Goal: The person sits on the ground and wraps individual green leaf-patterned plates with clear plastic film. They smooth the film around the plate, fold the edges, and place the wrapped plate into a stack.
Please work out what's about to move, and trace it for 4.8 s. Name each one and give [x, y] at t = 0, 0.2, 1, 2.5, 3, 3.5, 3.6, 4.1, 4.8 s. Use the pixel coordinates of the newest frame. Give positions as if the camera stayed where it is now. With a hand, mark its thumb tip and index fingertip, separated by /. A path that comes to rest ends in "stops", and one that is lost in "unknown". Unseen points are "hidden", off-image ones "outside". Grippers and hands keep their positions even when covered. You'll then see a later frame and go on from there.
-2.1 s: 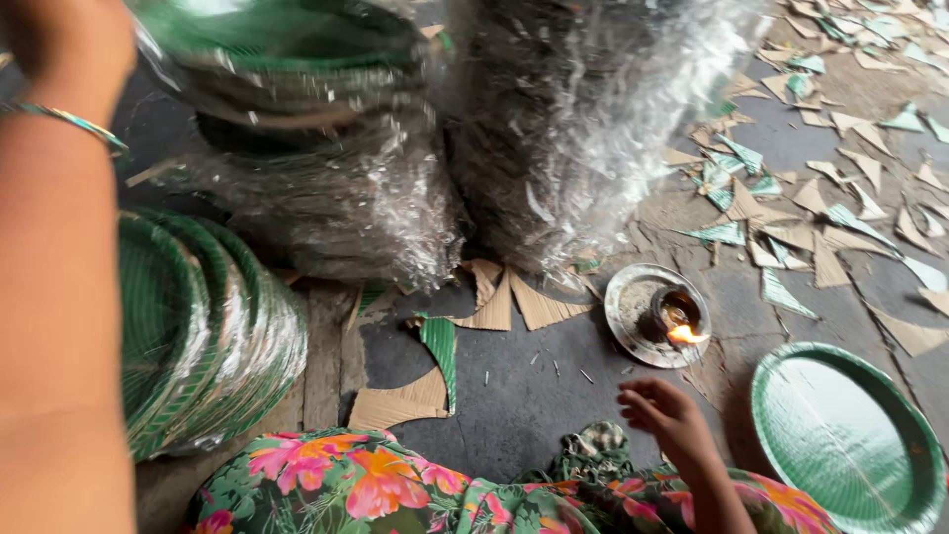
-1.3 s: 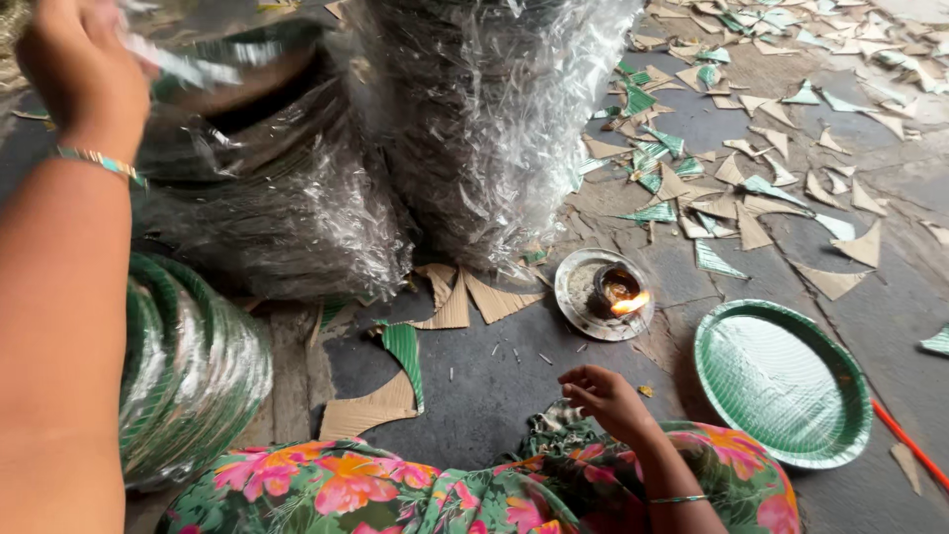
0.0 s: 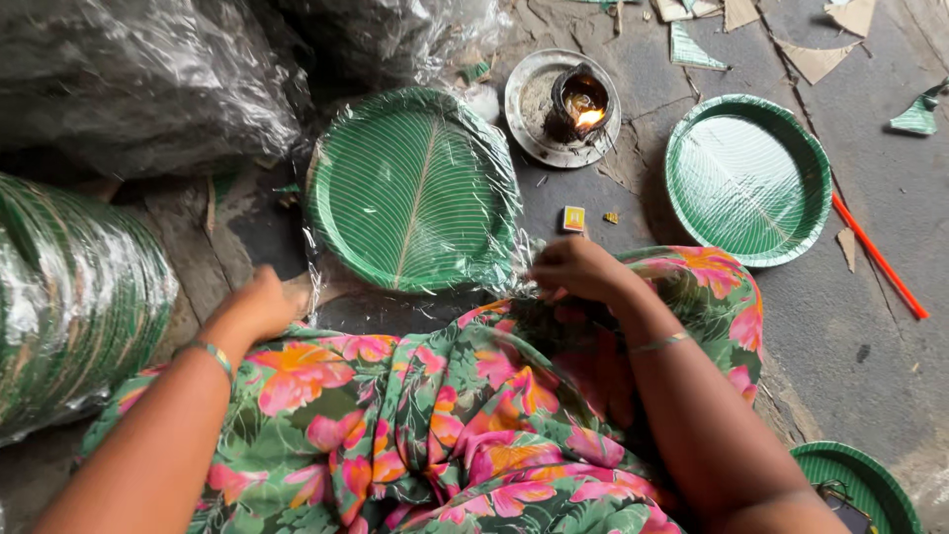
green leaf-patterned plate pack in clear film: [412, 190] [417, 193] [424, 341] [440, 212] [444, 277] [447, 230] [446, 224] [401, 208] [396, 193]
left hand: [307, 293]/[263, 277] [345, 237]/[282, 234] [202, 283]/[184, 275] [405, 76]/[396, 80] [325, 145]/[330, 157] [373, 220]/[349, 204] [385, 229]/[357, 205] [337, 199]/[302, 167] [321, 271]/[292, 227]
right hand: [534, 274]/[548, 275] [489, 235]/[537, 186] [707, 255]/[708, 251] [544, 151]/[559, 148] [364, 196]/[352, 164] [556, 150]/[548, 153] [558, 154]/[554, 159] [523, 176]/[525, 173] [487, 250]/[502, 250]

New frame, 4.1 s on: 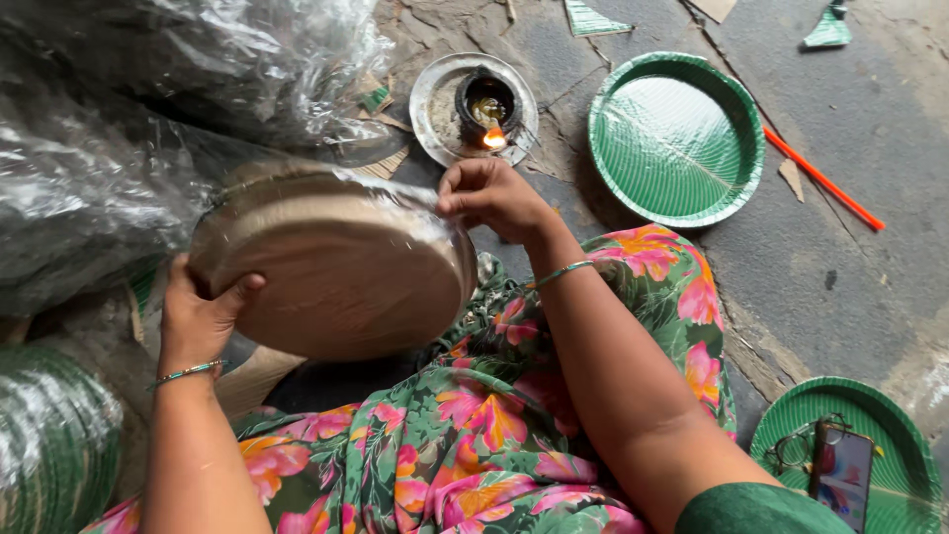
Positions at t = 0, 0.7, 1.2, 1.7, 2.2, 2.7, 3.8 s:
green leaf-patterned plate pack in clear film: [338, 264] [341, 240] [367, 343] [296, 234] [397, 245] [365, 251] [408, 239]
left hand: [267, 275]/[227, 249] [284, 338]/[245, 302] [173, 374]/[167, 377] [115, 276]/[125, 278] [284, 185]/[279, 190] [219, 181]/[226, 192] [320, 257]/[311, 246]
right hand: [454, 200]/[455, 196] [448, 271]/[465, 265] [584, 266]/[575, 255] [457, 193]/[453, 197] [483, 163]/[492, 158] [451, 198]/[454, 173] [488, 142]/[490, 150]

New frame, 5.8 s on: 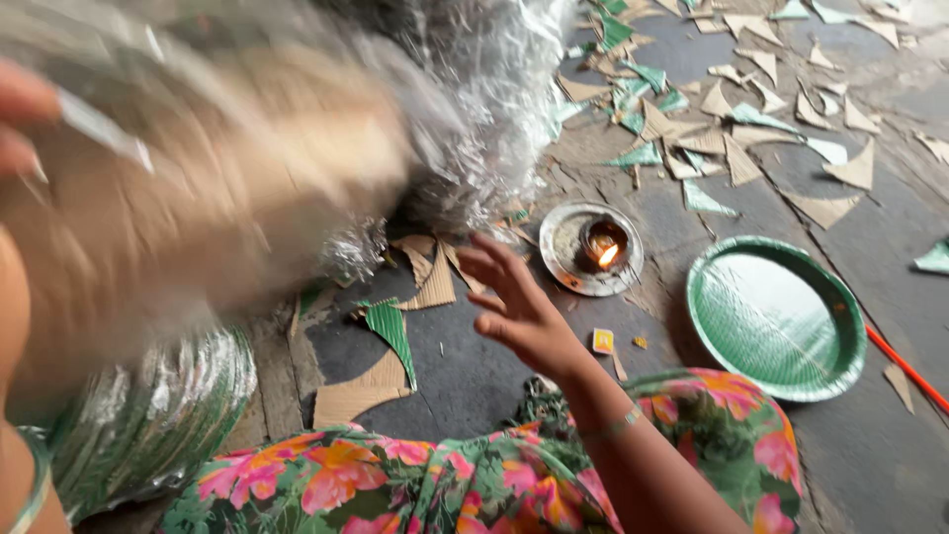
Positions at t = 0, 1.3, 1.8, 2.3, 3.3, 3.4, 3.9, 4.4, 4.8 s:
green leaf-patterned plate pack in clear film: [200, 200] [442, 293] [460, 393] [457, 352] [483, 338] [484, 361] [464, 352] [491, 329] [461, 317]
left hand: outside [371, 339]/[366, 350] [314, 296]/[310, 295] [366, 257]/[364, 258] [428, 242]/[420, 252] [432, 267]/[420, 277] [339, 273]/[357, 285] [442, 332]/[421, 305] [388, 311]/[361, 309]
right hand: [485, 323]/[476, 259] [530, 331]/[524, 338] [605, 306]/[612, 317] [549, 298]/[560, 297] [529, 299]/[520, 298] [495, 289]/[484, 292] [462, 289]/[459, 275] [586, 270]/[582, 276] [571, 272]/[567, 275]

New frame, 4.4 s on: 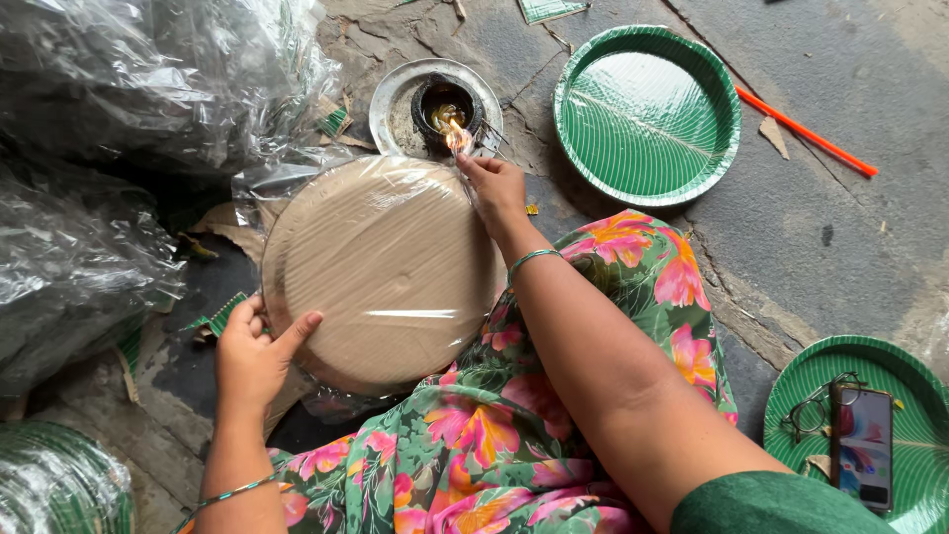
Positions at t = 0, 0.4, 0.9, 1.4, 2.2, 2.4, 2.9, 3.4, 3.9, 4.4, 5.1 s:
green leaf-patterned plate pack in clear film: [381, 274] [337, 279] [283, 332] [320, 270] [131, 172] [202, 308] [366, 257] [332, 270] [321, 361] [360, 286] [250, 313]
left hand: [315, 312]/[283, 289] [252, 311]/[223, 319] [259, 382]/[163, 358] [291, 388]/[269, 374] [14, 397]/[11, 395] [25, 389]/[31, 385] [242, 223]/[239, 227] [183, 225]/[187, 229] [279, 268]/[272, 269] [228, 266]/[232, 284] [163, 352]/[80, 285]
right hand: [462, 158]/[462, 165] [436, 175]/[434, 181] [411, 157]/[362, 191] [441, 269]/[453, 272] [396, 238]/[398, 246] [394, 237]/[390, 234] [445, 159]/[449, 149] [421, 188]/[424, 162] [314, 283]/[303, 269] [422, 164]/[426, 170] [415, 249]/[398, 227]

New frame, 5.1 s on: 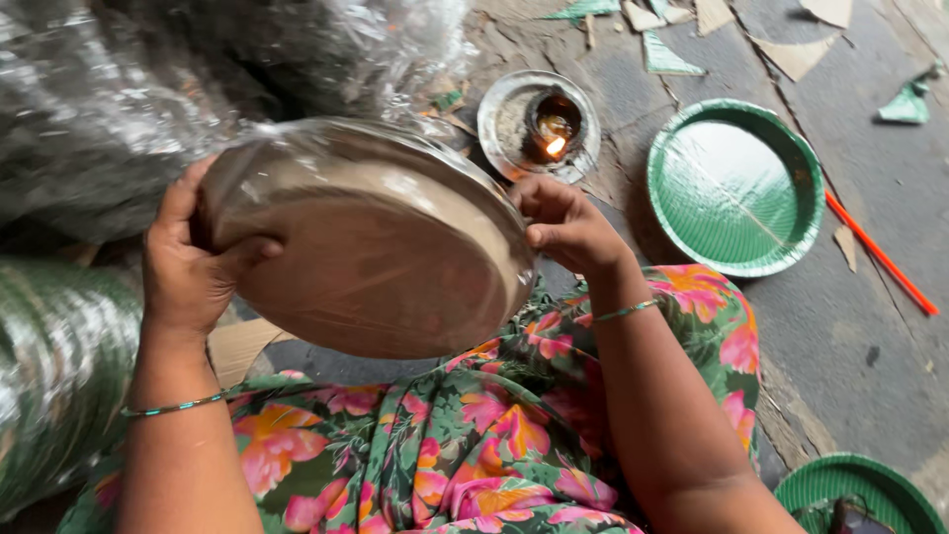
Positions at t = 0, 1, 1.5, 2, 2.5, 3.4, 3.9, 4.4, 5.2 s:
green leaf-patterned plate pack in clear film: [368, 242] [421, 250] [448, 215] [414, 210] outside outside outside hidden outside
left hand: [285, 250]/[232, 164] [354, 301]/[309, 262] [378, 240]/[332, 213] [354, 222]/[306, 197] [99, 411]/[17, 425] outside outside outside outside
right hand: [530, 235]/[517, 210] [522, 181]/[519, 192] [565, 180]/[565, 177] [524, 177]/[527, 151] [489, 219]/[498, 154] [489, 253]/[476, 245] [478, 269]/[463, 257] [484, 270]/[469, 257] [475, 293]/[466, 284]

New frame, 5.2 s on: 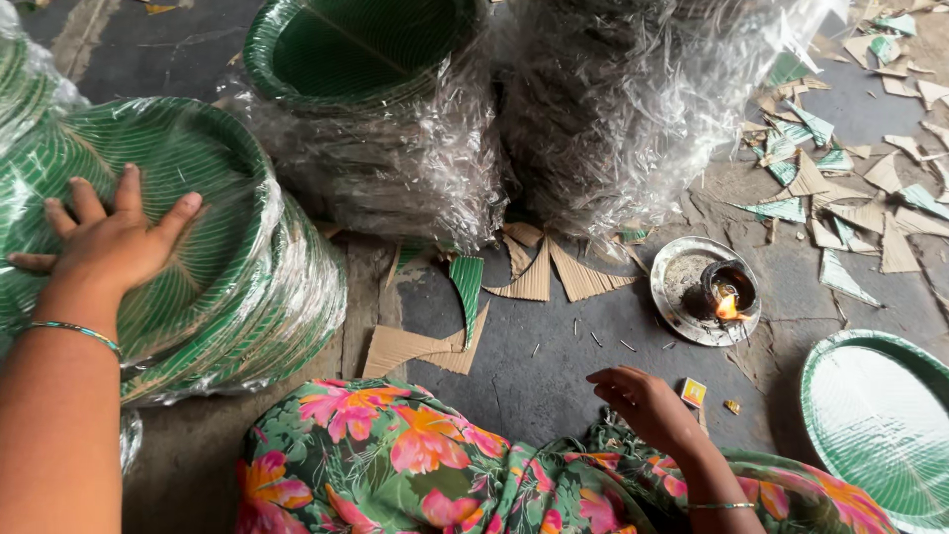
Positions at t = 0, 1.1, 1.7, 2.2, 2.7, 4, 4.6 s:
green leaf-patterned plate pack in clear film: [360, 37] [339, 48] [372, 11] [447, 319] [512, 247] [547, 299] [508, 297]
left hand: [197, 201]/[128, 172] [330, 126]/[320, 146] outside [352, 46]/[367, 128] [479, 235]/[497, 278] [358, 253]/[349, 295] [451, 342]/[427, 346]
right hand: [598, 392]/[590, 380] [586, 379]/[579, 366] [602, 396]/[597, 381] [628, 321]/[611, 294] [505, 431]/[574, 314] [724, 389]/[723, 379] [548, 382]/[563, 389]

